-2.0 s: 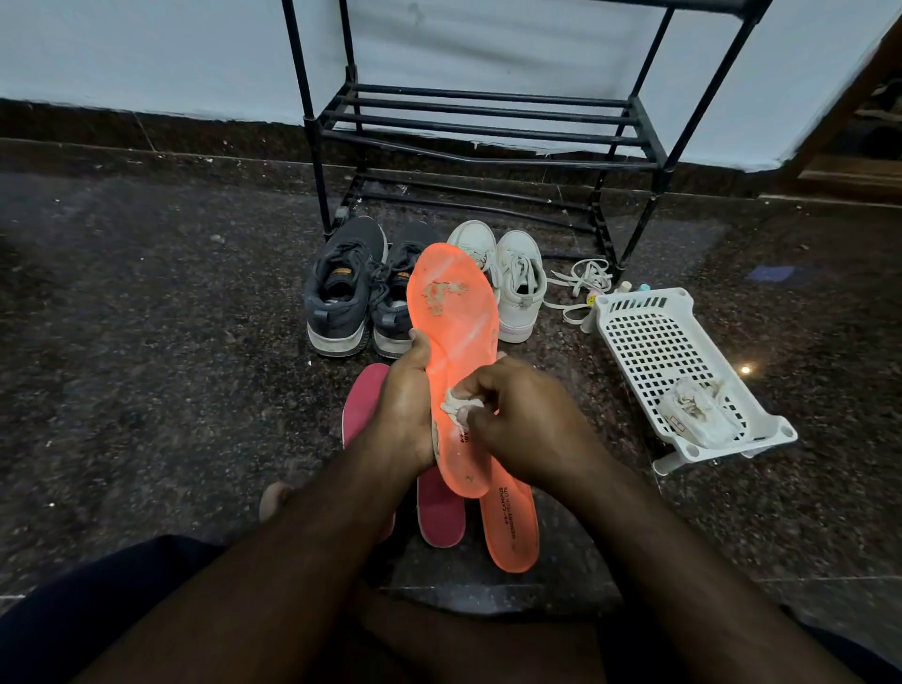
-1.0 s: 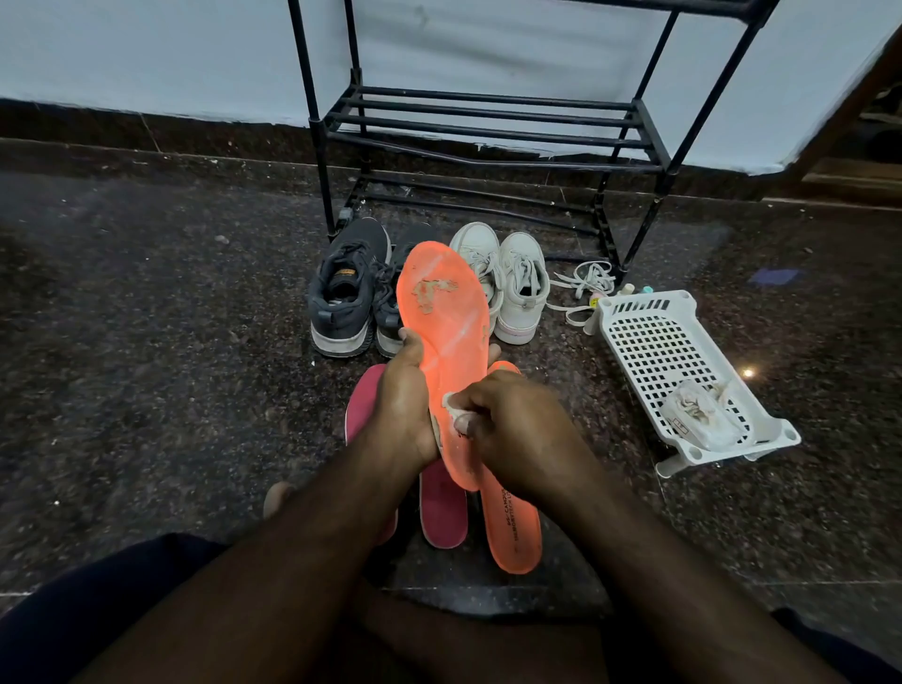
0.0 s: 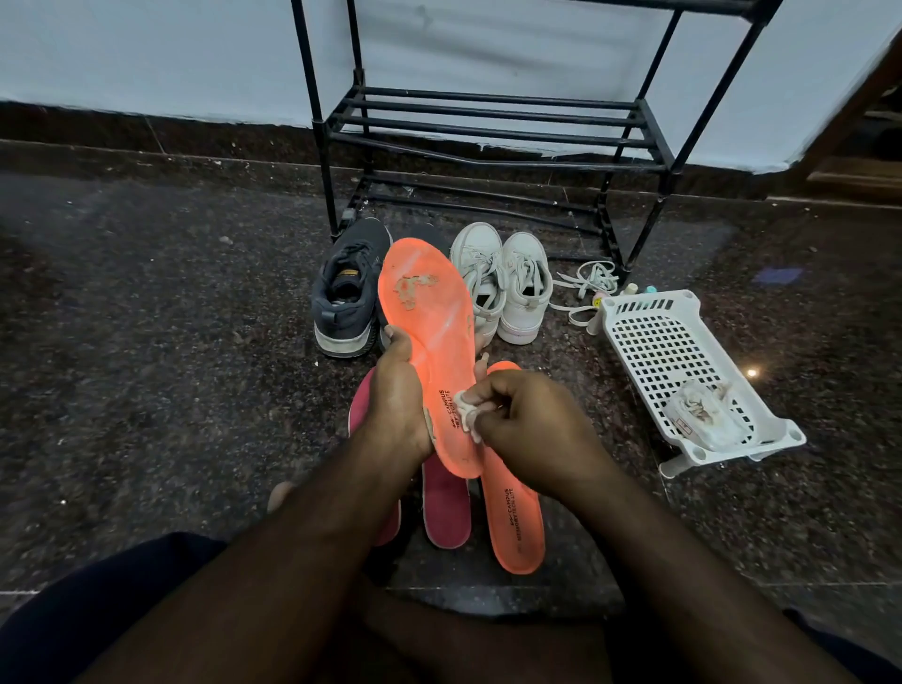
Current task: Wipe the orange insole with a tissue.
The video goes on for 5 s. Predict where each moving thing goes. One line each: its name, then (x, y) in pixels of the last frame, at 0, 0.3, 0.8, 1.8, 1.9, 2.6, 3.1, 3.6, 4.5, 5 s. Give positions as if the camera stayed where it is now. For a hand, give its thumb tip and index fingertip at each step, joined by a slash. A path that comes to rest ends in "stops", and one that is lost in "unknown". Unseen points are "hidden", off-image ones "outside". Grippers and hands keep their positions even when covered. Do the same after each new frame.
orange insole: (441, 355) (446, 360) (457, 366) (477, 423) (477, 425) (497, 459) (497, 453) (495, 451) (496, 467) (495, 467)
crumpled white tissue: (469, 412) (470, 398) (461, 397) (517, 365) (511, 375) (512, 355) (514, 340) (522, 337) (518, 332) (516, 332)
left hand: (394, 322)/(470, 333) (402, 323)/(480, 343) (412, 327)/(491, 347) (431, 318)/(512, 340) (440, 321)/(520, 343) (480, 344)/(536, 357) (506, 345)/(551, 354) (490, 344)/(552, 361) stops
right hand: (476, 420)/(457, 408) (476, 404)/(469, 384) (472, 407)/(454, 393) (525, 365)/(515, 356) (521, 375)/(507, 367) (500, 370)/(486, 360) (527, 350)/(517, 342) (544, 339)/(534, 326) (533, 338)/(526, 319) (533, 343)/(522, 327)

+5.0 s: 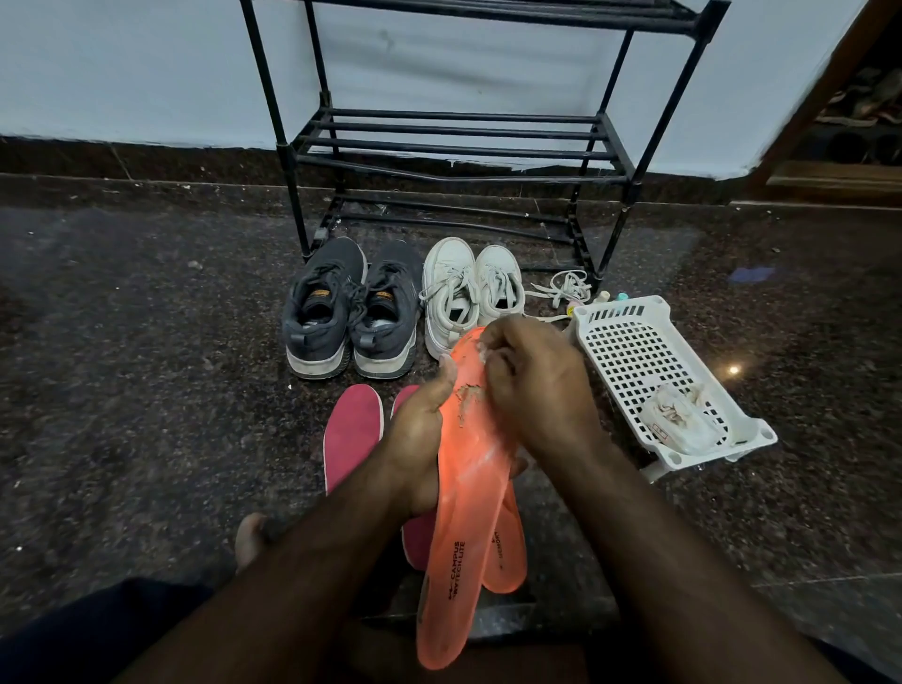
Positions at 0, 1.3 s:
left hand: (452, 360)/(516, 375) (423, 349)/(513, 372)
right hand: (500, 358)/(487, 343) (481, 380)/(461, 368)

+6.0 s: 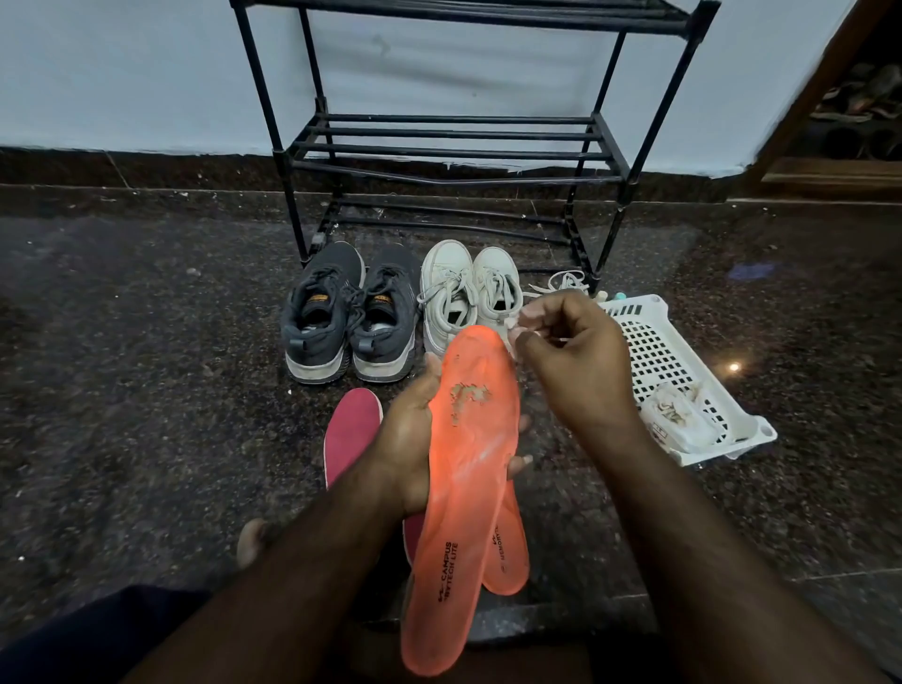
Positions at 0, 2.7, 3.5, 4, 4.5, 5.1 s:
crumpled white tissue: (514, 333) (455, 385) (459, 386) (464, 383) (507, 349) (480, 360)
right hand: (525, 336)/(522, 318) (467, 383)/(458, 374) (468, 398)/(465, 394) (475, 384)/(468, 380) (516, 339)/(507, 339) (495, 363)/(482, 362)

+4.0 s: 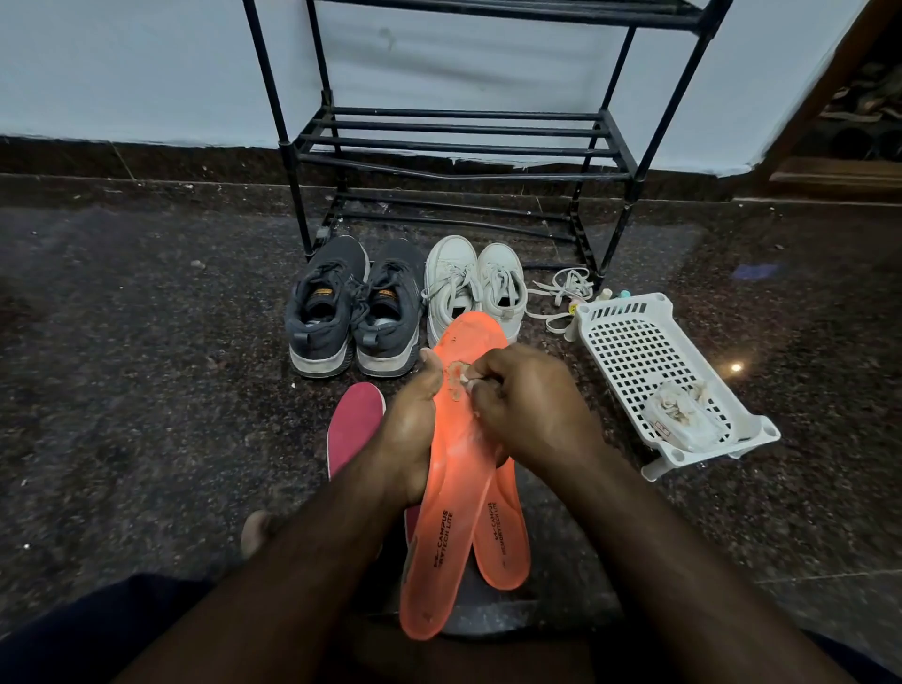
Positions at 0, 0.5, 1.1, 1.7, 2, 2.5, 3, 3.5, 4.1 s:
orange insole: hidden (461, 469) (474, 488) (476, 487) (477, 485) (471, 479) (473, 486) (473, 489) (467, 472)
crumpled white tissue: (469, 378) (514, 345) (486, 356) (483, 355) (482, 355) (521, 325) (484, 360) (462, 362) (515, 328)
right hand: (481, 379)/(473, 375) (523, 335)/(514, 335) (501, 359)/(488, 357) (507, 357)/(489, 349) (496, 359)/(481, 350) (526, 325)/(515, 304) (501, 363)/(485, 350) (484, 359)/(469, 349) (517, 330)/(510, 320)

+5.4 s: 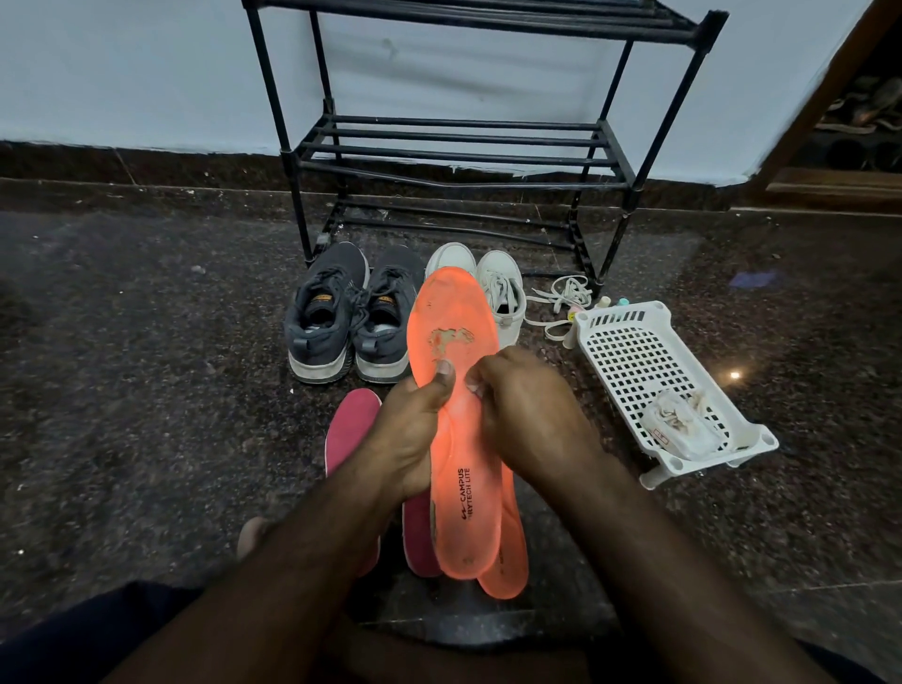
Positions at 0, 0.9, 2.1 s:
right hand: (484, 390)/(466, 380) (497, 374)/(481, 367) (490, 377)/(483, 363)

